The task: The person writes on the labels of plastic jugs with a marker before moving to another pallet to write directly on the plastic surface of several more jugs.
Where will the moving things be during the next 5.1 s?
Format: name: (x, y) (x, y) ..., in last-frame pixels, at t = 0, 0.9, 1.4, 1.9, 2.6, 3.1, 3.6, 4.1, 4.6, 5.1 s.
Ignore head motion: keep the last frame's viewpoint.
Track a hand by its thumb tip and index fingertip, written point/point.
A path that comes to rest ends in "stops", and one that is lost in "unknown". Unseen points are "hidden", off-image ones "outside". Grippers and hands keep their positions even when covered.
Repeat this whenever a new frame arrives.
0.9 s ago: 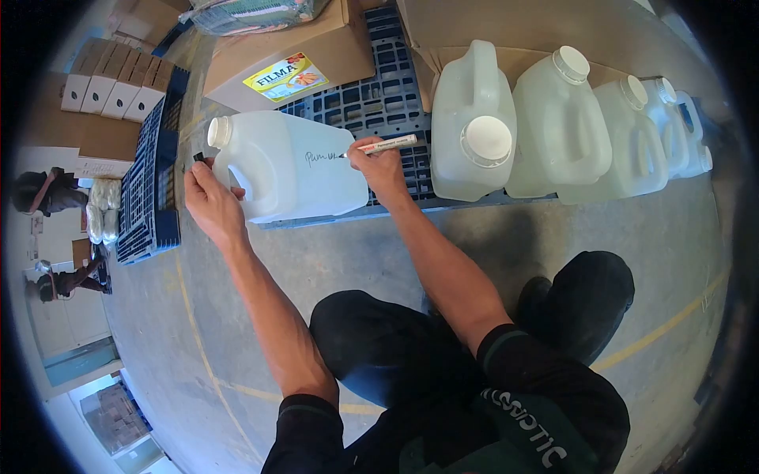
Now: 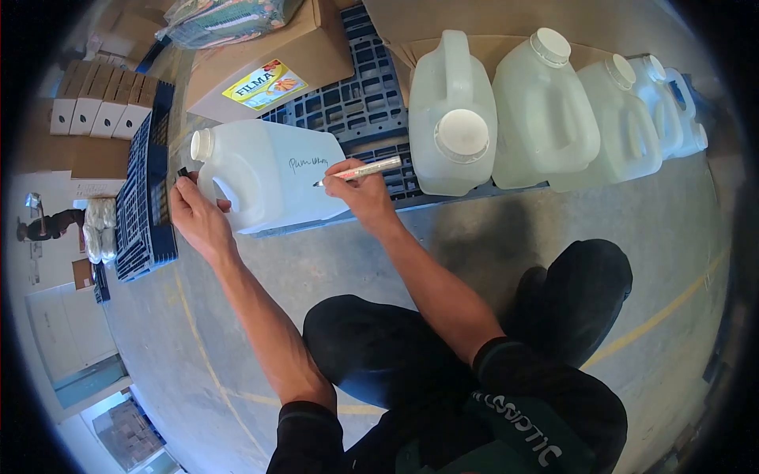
white marker pen: (362, 171) (356, 168) (364, 167) (360, 171) (363, 171) (368, 173) (376, 181) (378, 181) (379, 181) (389, 195)
left hand: (182, 179)/(201, 179) (194, 166)/(210, 165) (191, 168)/(209, 166) (183, 178)/(201, 175) stops
right hand: (328, 181)/(330, 176) (335, 173)/(338, 168) (334, 172)/(336, 169) (327, 180)/(332, 176) (332, 178)/(336, 174) (339, 180)/(342, 177) (347, 185)/(350, 182) (351, 183)/(355, 179) (354, 183)/(358, 182) (364, 192)/(370, 189)

